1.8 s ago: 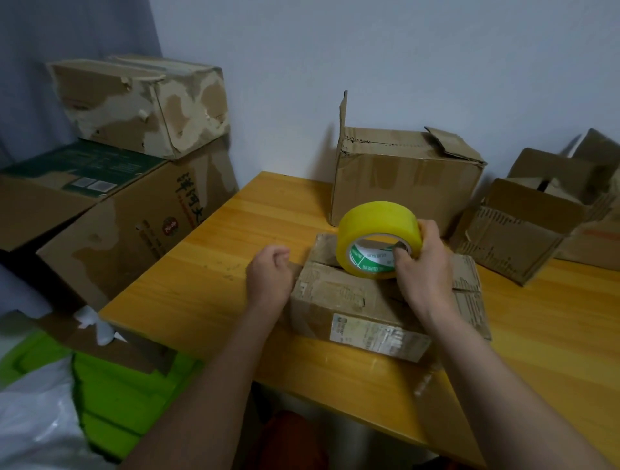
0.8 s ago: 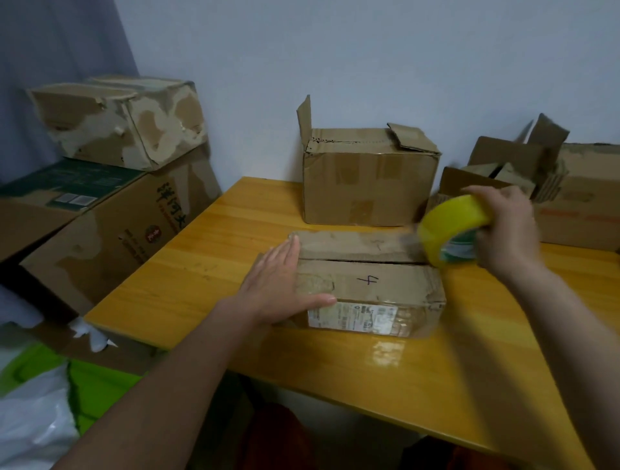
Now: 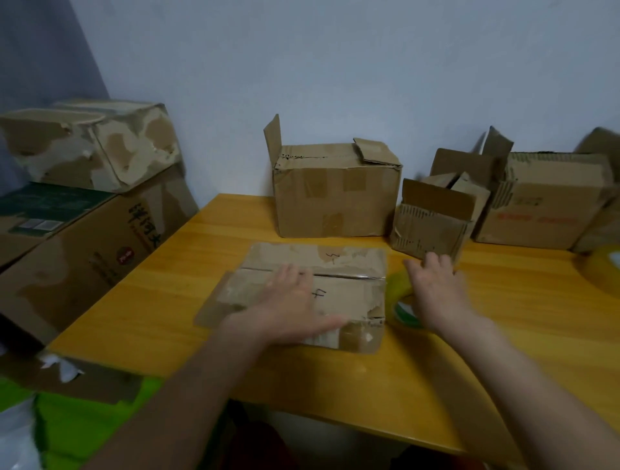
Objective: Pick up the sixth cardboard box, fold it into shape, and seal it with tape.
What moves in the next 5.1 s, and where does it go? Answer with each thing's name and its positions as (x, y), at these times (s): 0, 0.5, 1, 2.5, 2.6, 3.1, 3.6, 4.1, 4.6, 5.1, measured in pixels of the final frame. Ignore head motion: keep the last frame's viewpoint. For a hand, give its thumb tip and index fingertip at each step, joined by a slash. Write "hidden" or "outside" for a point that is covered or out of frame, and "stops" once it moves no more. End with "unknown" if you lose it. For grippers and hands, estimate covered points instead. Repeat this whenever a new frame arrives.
cardboard box marked 3 and 4: (305, 291) (270, 261) (270, 260) (253, 270) (253, 270) (253, 270) (253, 270) (255, 268) stops
yellow tape roll: (409, 298) (294, 336) (293, 335) (327, 339) (325, 338) (326, 338) (324, 338) (309, 365) (333, 344) (318, 349)
small white cutter: hidden (365, 269) (361, 283) (295, 258) (304, 255) (317, 279) (355, 311) stops
left hand: (346, 316)/(308, 262) (278, 306)/(292, 264) (265, 294)/(286, 264) (301, 305)/(299, 307) (302, 306)/(299, 307) (291, 309)/(293, 307) (299, 308)/(299, 305) (288, 321)/(299, 319) (311, 302)/(304, 306) (299, 310)/(272, 301)
right hand: (410, 295)/(405, 255) (345, 279)/(343, 281) (362, 291)/(361, 276) (289, 264)/(291, 261) (300, 261)/(300, 256) (320, 280)/(310, 276) (291, 276)/(285, 257) (280, 299)/(263, 260) (314, 300)/(317, 306) (304, 278)/(292, 300)

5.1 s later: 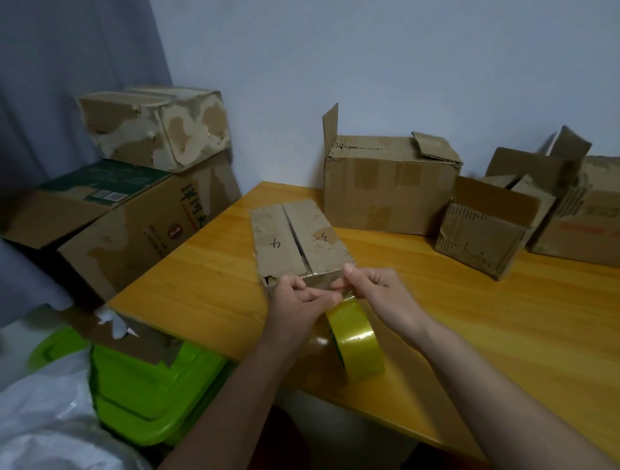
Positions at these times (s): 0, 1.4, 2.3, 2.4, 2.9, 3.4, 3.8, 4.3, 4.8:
cardboard box marked 3 and 4: (300, 248) (311, 266) stops
yellow tape roll: (354, 338) (227, 249) (230, 250) (227, 251) (201, 247) (327, 231) (379, 240) (404, 260) (416, 271)
left hand: (338, 298)/(312, 285) (274, 242)/(241, 216) (278, 243)/(261, 230) (276, 243)/(260, 231) (204, 208)/(190, 181) (279, 207)/(256, 190) (328, 263)/(323, 258) (288, 278)/(283, 277) (263, 276)/(256, 279)
right hand: (346, 266)/(331, 287) (290, 248)/(290, 226) (294, 257)/(297, 234) (294, 287)/(297, 257) (260, 288)/(270, 221) (338, 233)/(371, 210) (390, 239)/(396, 215) (426, 254)/(425, 221) (437, 273)/(415, 231)

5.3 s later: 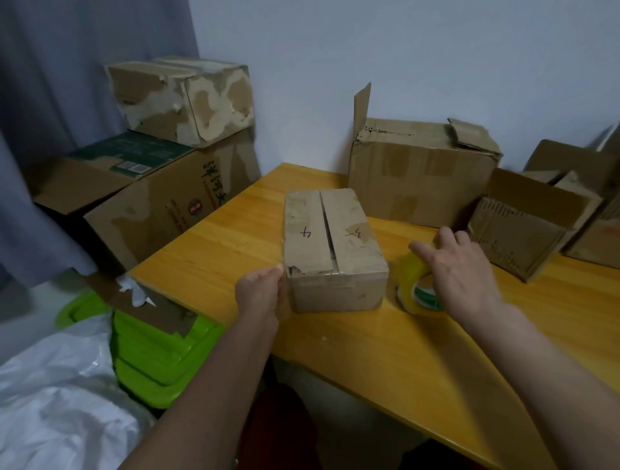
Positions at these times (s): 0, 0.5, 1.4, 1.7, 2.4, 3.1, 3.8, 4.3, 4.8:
cardboard box marked 3 and 4: (333, 250) (325, 249) (322, 250) (369, 256) (383, 241) stops
yellow tape roll: (424, 285) (403, 290) (347, 329) (346, 350) (323, 307) (320, 321) (317, 324) (316, 331) (339, 332)
small white cutter: (402, 298) (403, 300) (406, 302) (378, 251) (330, 246) (328, 243) (366, 271) (381, 308) (381, 308)
left hand: (279, 268)/(279, 274) (273, 260)/(269, 238) (313, 292)/(317, 254) (327, 298)/(346, 265) (346, 299)/(316, 272) (314, 278)/(314, 282) (315, 277)/(313, 280) (320, 281)/(317, 287) (333, 282)/(332, 287)
right hand: (423, 262)/(407, 231) (389, 265)/(366, 231) (399, 313)/(410, 302) (368, 257)/(365, 262) (321, 241)/(315, 248) (325, 248)/(317, 243) (366, 274)/(365, 271) (330, 260)/(319, 252) (337, 272)/(348, 284)

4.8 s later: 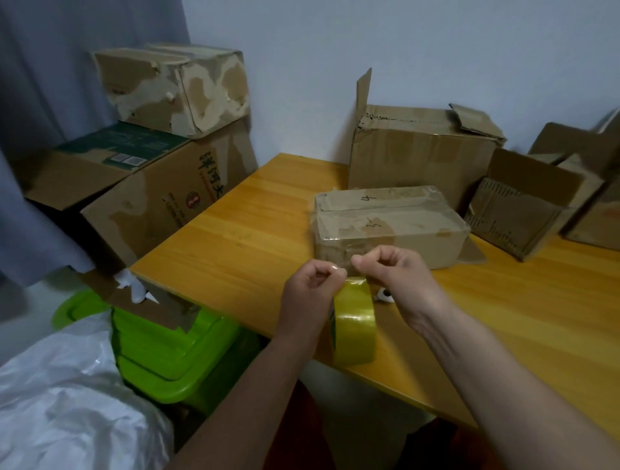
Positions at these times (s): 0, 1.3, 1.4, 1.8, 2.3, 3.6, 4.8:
cardboard box marked 3 and 4: (389, 227) (389, 227) (389, 227) (387, 233) (317, 254) (318, 243) (261, 247)
yellow tape roll: (353, 321) (397, 310) (425, 312) (450, 308) (479, 304) stops
left hand: (344, 271)/(344, 276) (401, 268)/(404, 271) (392, 242)/(393, 245) (371, 234)/(345, 227) (313, 262)/(310, 239) (335, 279)/(302, 239) (265, 250)/(273, 232)
right hand: (349, 261)/(360, 272) (412, 314)/(427, 253) (437, 318)/(441, 245) (429, 297)/(442, 250) (336, 225)/(341, 233) (330, 282)/(360, 224) (372, 262)/(361, 249)

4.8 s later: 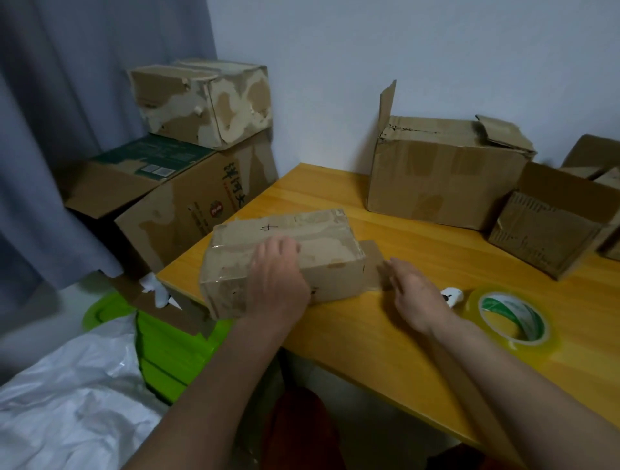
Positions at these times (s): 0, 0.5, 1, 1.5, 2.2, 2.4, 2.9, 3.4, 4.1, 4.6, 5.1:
cardboard box marked 3 and 4: (285, 260) (276, 255) (348, 268) (366, 268) (375, 265) stops
yellow tape roll: (510, 324) (510, 324) (510, 324) (510, 324) (505, 329) (506, 330) (535, 311) (516, 307) (484, 284) (477, 287) (465, 306)
left hand: (289, 262)/(296, 244) (346, 273)/(331, 259) (348, 295)/(364, 258) (373, 329)/(384, 268) (477, 351)/(464, 329) (484, 343)/(478, 340) (464, 299)/(463, 301) (384, 292)/(383, 299) (330, 258)/(328, 274) (310, 259)/(313, 271) (323, 277)/(323, 287)
right hand: (395, 277)/(383, 263) (386, 291)/(358, 282) (390, 272)/(392, 250) (472, 317)/(465, 298) (516, 363)/(512, 337) (515, 362)/(511, 336) (536, 329)/(586, 289) (537, 324)/(539, 280) (506, 285)/(507, 250) (496, 284)/(494, 247) (471, 275)/(456, 253)

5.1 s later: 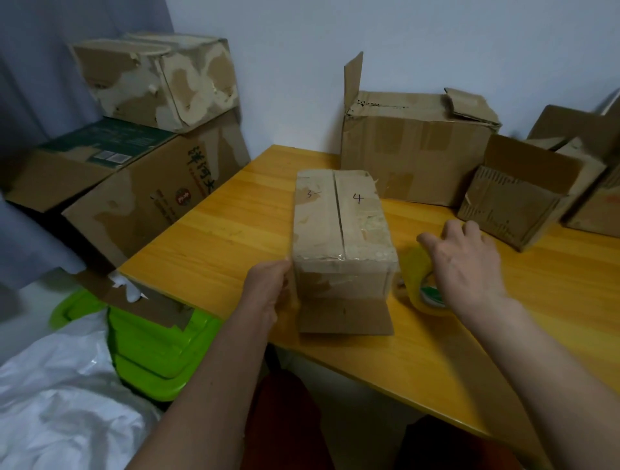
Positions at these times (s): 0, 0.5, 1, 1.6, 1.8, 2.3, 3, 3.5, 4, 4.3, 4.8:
cardboard box marked 3 and 4: (342, 242) (340, 242) (315, 234) (317, 245) (339, 244) (383, 225) stops
yellow tape roll: (429, 282) (419, 285) (385, 306) (373, 323) (373, 338) (345, 302) (339, 321) (342, 321) (343, 321) (343, 321) (320, 345)
small white cutter: (402, 285) hidden hidden (415, 282) (430, 259) (355, 241) (343, 242) (341, 255) (374, 277) (379, 297) (379, 297)
left hand: (290, 261)/(289, 272) (363, 260)/(354, 251) (348, 259)/(314, 232) (332, 292)/(313, 244) (337, 295)/(329, 247) (323, 244)/(283, 216) (335, 264)/(334, 279) (312, 267)/(315, 269) (313, 268)/(317, 272) (326, 274)/(320, 272) (328, 285)/(323, 283)
right hand: (434, 252)/(421, 231) (421, 266)/(403, 231) (377, 267)/(363, 274) (421, 287)/(406, 273) (418, 273)/(420, 263) (345, 239)/(339, 243) (327, 239)/(336, 250) (341, 258)/(327, 242) (371, 279)/(371, 271) (349, 247)/(351, 243) (313, 246)/(302, 228)

